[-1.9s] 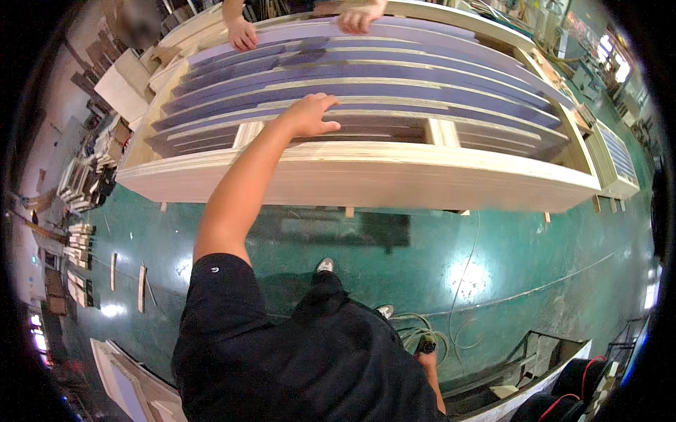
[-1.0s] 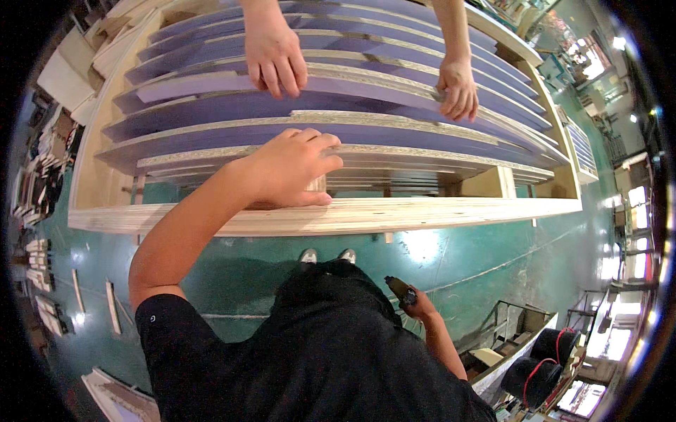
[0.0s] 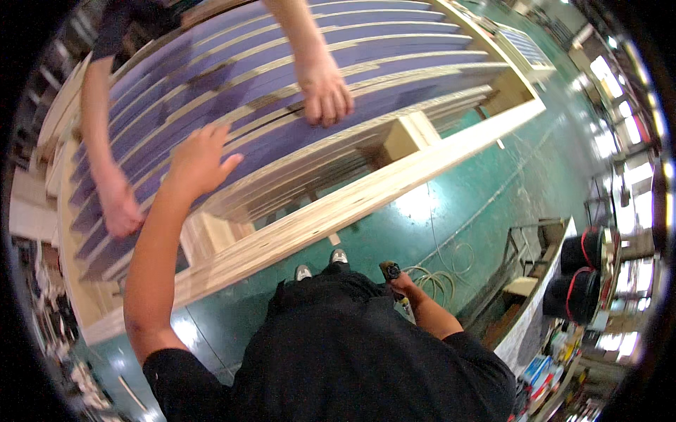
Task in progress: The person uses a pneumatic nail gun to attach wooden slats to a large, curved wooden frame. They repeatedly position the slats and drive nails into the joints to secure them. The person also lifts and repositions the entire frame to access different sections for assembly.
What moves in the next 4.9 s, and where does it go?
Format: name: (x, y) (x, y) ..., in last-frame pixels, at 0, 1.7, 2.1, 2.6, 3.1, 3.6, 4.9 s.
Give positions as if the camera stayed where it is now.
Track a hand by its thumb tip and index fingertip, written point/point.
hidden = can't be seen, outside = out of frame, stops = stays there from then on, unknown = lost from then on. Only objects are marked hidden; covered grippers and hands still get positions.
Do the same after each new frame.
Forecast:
yellow pneumatic nail gun: (391, 272) (427, 277) (300, 136) (218, 173) (210, 179) (210, 174) (226, 168)
left hand: (231, 160)/(223, 129) (221, 283)/(212, 216) (223, 285)/(229, 221) (227, 291)/(235, 219) (228, 288)/(232, 222) (231, 287)/(233, 221) (226, 286)/(230, 222)
right hand: (385, 283)/(389, 282) (432, 299)/(415, 278) (323, 179)/(309, 144) (245, 199)/(240, 192) (231, 204)/(222, 192) (231, 202)/(228, 187) (248, 193)/(244, 181)

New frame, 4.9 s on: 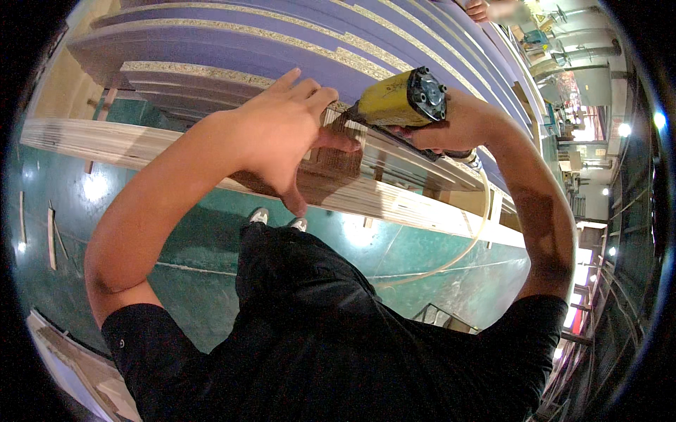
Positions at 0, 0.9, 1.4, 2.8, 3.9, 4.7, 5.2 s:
yellow pneumatic nail gun: (401, 102) (422, 122) (531, 217) (512, 190) (513, 191) (514, 195) (492, 277)
left hand: (288, 204)/(352, 145) (285, 203)/(347, 137) (441, 202)/(464, 165) (461, 233)/(490, 204) (462, 232)/(489, 205) (460, 232)/(490, 205) (462, 240)/(480, 221)
right hand: (412, 142)/(398, 124) (434, 166)/(423, 135) (523, 234)/(533, 212) (516, 210)/(512, 186) (516, 214)/(511, 190) (517, 218)/(515, 193) (501, 287)/(490, 269)

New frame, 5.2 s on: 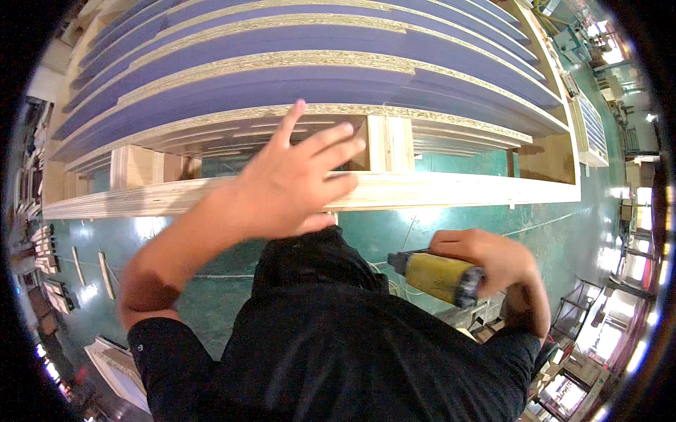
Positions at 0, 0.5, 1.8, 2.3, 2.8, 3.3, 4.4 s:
yellow pneumatic nail gun: (439, 277) (276, 244) hidden hidden hidden (113, 252) (112, 233)
left hand: (326, 221)/(352, 181) (278, 299)/(279, 272) (152, 285)/(160, 291) (98, 250)/(105, 251) (100, 249)/(103, 253) (88, 202)/(89, 204) (41, 169)/(42, 160)
right hand: (462, 297)/(433, 263) (287, 279)/(279, 262) (152, 219)/(156, 210) (120, 235)/(125, 226) (116, 228)/(122, 221) (107, 247)/(114, 245) (106, 239)/(115, 238)

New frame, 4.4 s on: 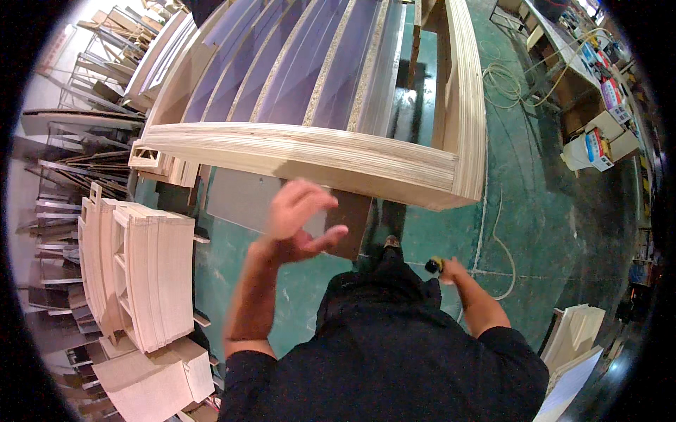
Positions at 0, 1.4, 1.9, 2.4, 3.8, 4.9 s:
yellow pneumatic nail gun: (435, 266) (438, 260) (445, 275) (548, 207) (406, 104) (419, 128)
purple particleboard slat: (371, 65) (390, 23) (375, 35) (353, 41) (341, 64) (341, 67)
left hand: (346, 229)/(332, 205) (365, 108)/(368, 83) (377, 117)/(368, 77) (351, 175)/(372, 111) (353, 171)/(372, 111) (353, 172)/(361, 135)
right hand: (441, 277)/(442, 264) (434, 272)/(440, 264) (440, 283)/(448, 275) (532, 239)/(542, 201) (414, 139)/(409, 121) (433, 169)/(426, 153)

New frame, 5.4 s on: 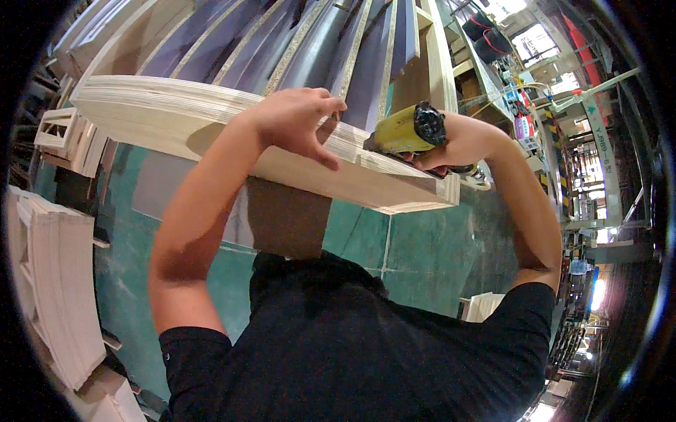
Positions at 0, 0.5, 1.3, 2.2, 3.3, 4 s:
yellow pneumatic nail gun: (408, 131) (391, 137) (387, 137) (403, 133) (381, 95) (394, 110)
purple particleboard slat: (354, 51) (363, 25) (365, 21) (352, 43) (347, 45) (349, 49)
left hand: (330, 162)/(340, 106) (338, 102)/(338, 96) (334, 107)/(337, 98) (312, 159)/(338, 100) (317, 158)/(339, 104) (317, 156)/(336, 103)
right hand: (420, 169)/(408, 154) (406, 178)/(392, 156) (404, 178)/(393, 159) (419, 174)/(400, 155) (396, 132)/(382, 120) (410, 148)/(394, 138)

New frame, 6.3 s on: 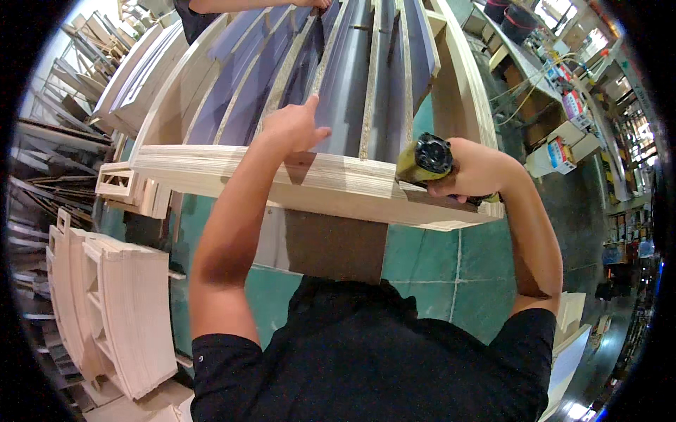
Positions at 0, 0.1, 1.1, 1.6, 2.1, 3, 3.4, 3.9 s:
yellow pneumatic nail gun: (426, 160) (431, 162) (391, 166) (392, 165) (392, 161) (392, 161) (389, 163) (384, 164)
left hand: (325, 133)/(312, 105) (325, 136)/(313, 108) (301, 203)/(316, 134) (310, 194)/(315, 135) (280, 72)/(271, 84) (274, 119)/(265, 128) (261, 139)/(254, 117) (261, 143)/(256, 119)
right hand: (439, 197)/(431, 181) (442, 195)/(431, 177) (410, 198)/(394, 177) (410, 196)/(387, 173) (412, 197)/(392, 176) (409, 197)/(387, 174) (408, 197)/(382, 174) (399, 200)/(382, 176)

